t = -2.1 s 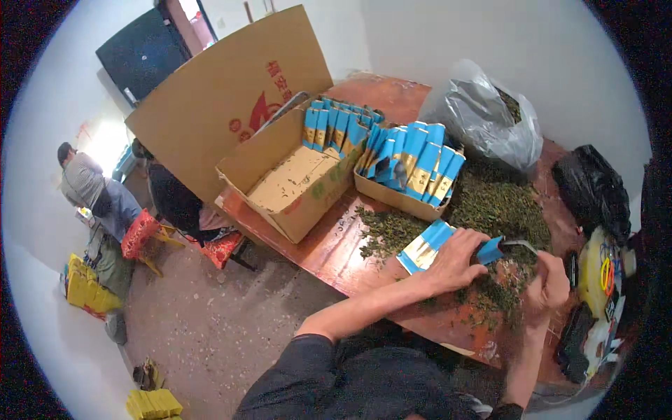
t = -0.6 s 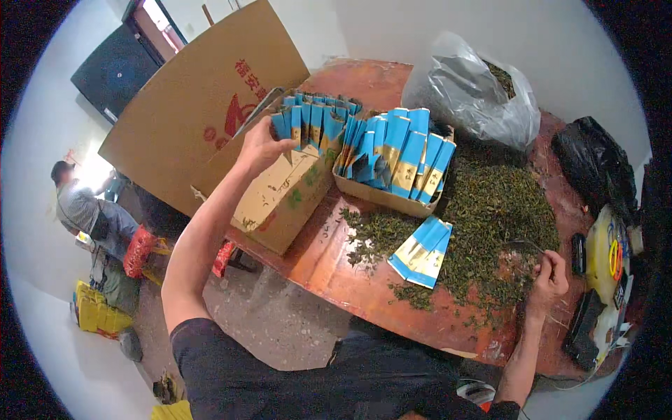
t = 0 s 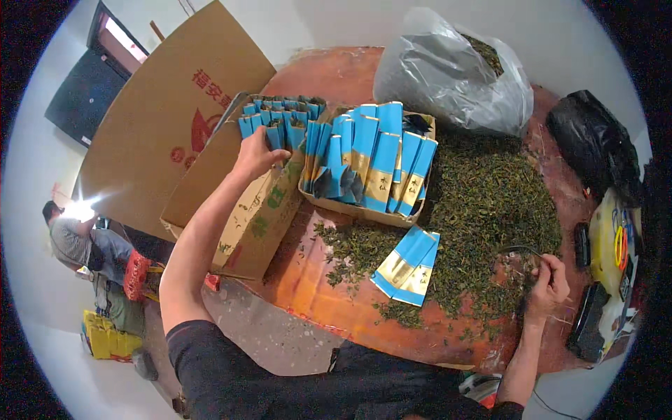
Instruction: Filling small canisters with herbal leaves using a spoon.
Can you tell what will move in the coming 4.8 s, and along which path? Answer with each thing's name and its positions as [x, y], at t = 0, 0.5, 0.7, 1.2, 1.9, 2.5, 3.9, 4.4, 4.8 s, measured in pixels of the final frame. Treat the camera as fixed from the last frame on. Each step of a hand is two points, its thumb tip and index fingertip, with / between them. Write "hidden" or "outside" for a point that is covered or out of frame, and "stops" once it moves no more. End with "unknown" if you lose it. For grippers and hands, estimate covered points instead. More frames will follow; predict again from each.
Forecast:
metal spoon: [518, 251] [514, 260] [511, 254] [505, 255] [502, 281] [481, 304] [498, 260] [533, 262] [533, 265]
blue and gold tea pouch: [402, 259] [402, 259] [402, 259] [405, 250] [403, 250] [409, 257] [450, 260] [471, 250] [472, 249]
left hand: [288, 154]/[267, 140] [280, 152]/[263, 134] [258, 124]/[248, 108] [406, 271]/[394, 237] [398, 269]/[392, 238] [404, 277]/[400, 240] [442, 279]/[445, 244] [462, 268]/[464, 233] [463, 266]/[465, 232]
right hand: [545, 261]/[543, 256] [541, 264]/[540, 257] [541, 262]/[540, 255] [534, 264]/[534, 258] [525, 293]/[525, 294] [497, 310]/[501, 314] [521, 262]/[520, 263] [556, 266]/[556, 266] [553, 269]/[555, 268]

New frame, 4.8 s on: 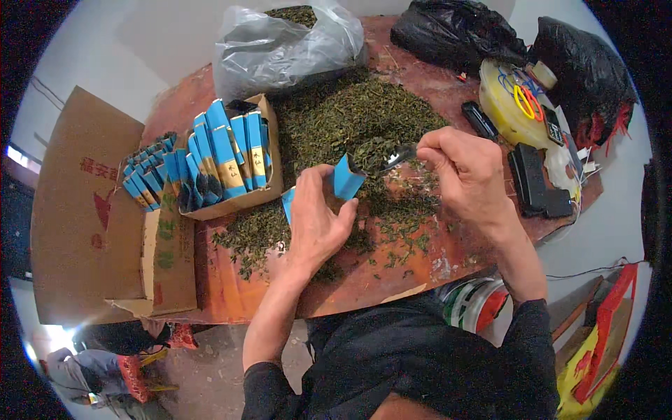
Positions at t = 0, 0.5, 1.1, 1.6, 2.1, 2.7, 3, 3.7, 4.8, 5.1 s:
metal spoon: [399, 156] [388, 155] [376, 151] [366, 146] [392, 148] [378, 176] [377, 170] [391, 158] [381, 152] [376, 149]
right hand: [427, 148]/[426, 145] [417, 160]/[414, 154] [408, 172]/[404, 162] [402, 173]/[403, 160] [428, 166]/[428, 156] [391, 171]/[393, 169] [394, 168]/[394, 168] [417, 151]/[416, 152] [414, 157]/[405, 150] [413, 157]/[399, 145]

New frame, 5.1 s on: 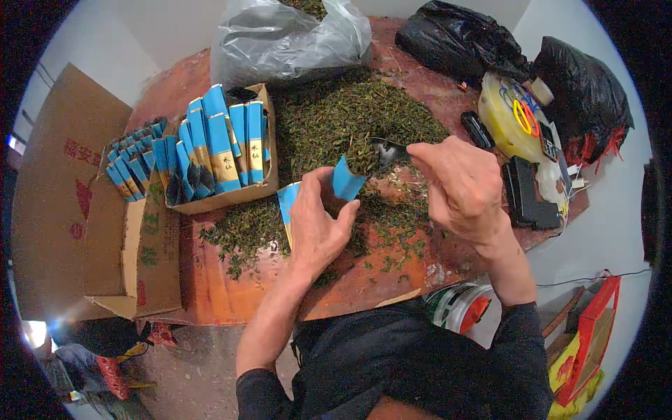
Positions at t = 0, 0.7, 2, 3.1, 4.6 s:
metal spoon: [388, 152] [385, 148] [375, 156] [371, 160] [399, 163]
blue and gold tea pouch: [346, 182] [347, 182] [346, 185] [346, 185] [113, 187]
left hand: [352, 202]/[329, 171] [352, 203]/[332, 172] [352, 204]/[331, 174] [351, 204]/[334, 174] [125, 192]/[112, 186]
right hand: [424, 163]/[414, 151] [421, 153]/[417, 138] [415, 170]/[410, 159] [412, 173]/[405, 164] [436, 160]/[433, 154]

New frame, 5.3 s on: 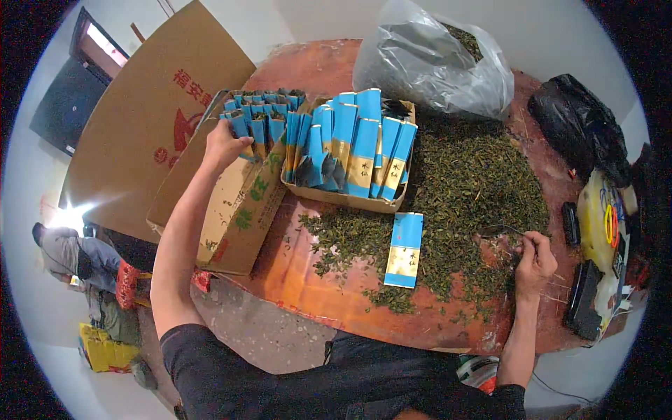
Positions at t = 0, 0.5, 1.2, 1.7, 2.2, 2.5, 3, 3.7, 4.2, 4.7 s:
metal spoon: [502, 231] [496, 233] [489, 243] [489, 254] [460, 285] [459, 266] [463, 245] [486, 229] [508, 224] [504, 228]
blue and gold tea pouch: [404, 250] [404, 250] [416, 237] [414, 234] [421, 239] [421, 240] [428, 239] [447, 234] stops
left hand: [249, 139]/[233, 128] [234, 135]/[222, 121] [419, 252]/[399, 224] [406, 247]/[395, 216] [404, 254]/[406, 213] [403, 255]/[407, 221] [410, 253]/[413, 219] [430, 249]/[434, 213] stops
right hand: [529, 239]/[527, 235] [527, 238]/[525, 234] [519, 244]/[520, 239] [510, 261]/[511, 263] [479, 287]/[484, 289] [476, 266]/[480, 267] [478, 245]/[481, 245] [508, 231]/[507, 231] [533, 228]/[533, 228] [527, 229]/[528, 228]

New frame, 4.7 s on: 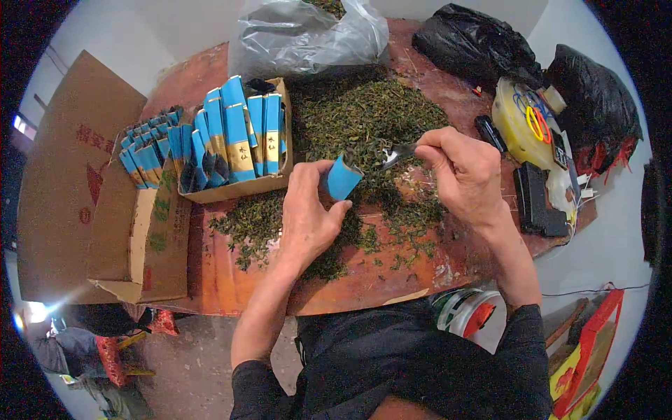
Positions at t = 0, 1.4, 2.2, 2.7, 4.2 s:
metal spoon: [398, 154] [374, 156] [400, 168] [388, 174] [396, 156]
right hand: [425, 145]/[426, 145] [412, 172]/[402, 159] [429, 167]/[429, 161] [403, 171]/[408, 172] [422, 155]/[423, 153]

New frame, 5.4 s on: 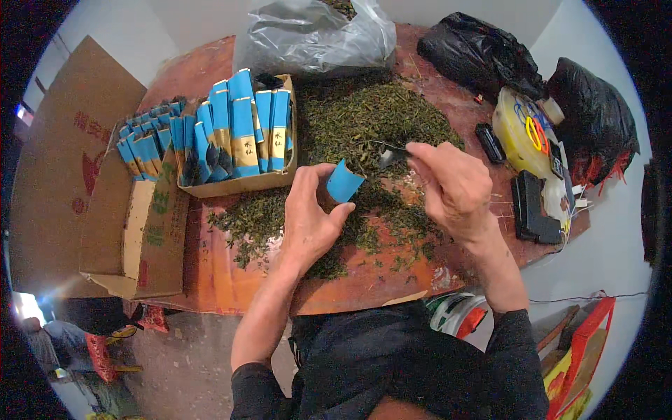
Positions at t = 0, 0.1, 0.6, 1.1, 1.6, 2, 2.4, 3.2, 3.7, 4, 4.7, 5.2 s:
metal spoon: [390, 154] [388, 153] [380, 149] [371, 145] [381, 145] [366, 158] [395, 148] [410, 164] [402, 168] [399, 172] [399, 175] [384, 180]
blue and gold tea pouch: [343, 183] [343, 182] [339, 181] [339, 183] [339, 185] [341, 184] [334, 183] [127, 157] [166, 153] [167, 154] [135, 138] [135, 138]
left hand: [350, 207]/[333, 170] [349, 206]/[332, 169] [348, 203]/[328, 167] [349, 204]/[328, 167] [348, 207]/[329, 168] [349, 207]/[331, 170] [341, 205]/[317, 169] [138, 171]/[121, 158] [170, 164]/[153, 151] [172, 165]/[154, 149] [113, 291]/[125, 282] [260, 391]/[243, 384]
right hand: [413, 163]/[408, 150] [413, 161]/[407, 145] [411, 164]/[413, 148] [413, 154]/[412, 148] [430, 153]/[422, 143] [412, 171]/[400, 160] [447, 161]/[442, 150] [448, 164]/[445, 156] [438, 167]/[435, 160] [437, 168]/[433, 162] [435, 170]/[431, 165] [424, 170]/[421, 165]

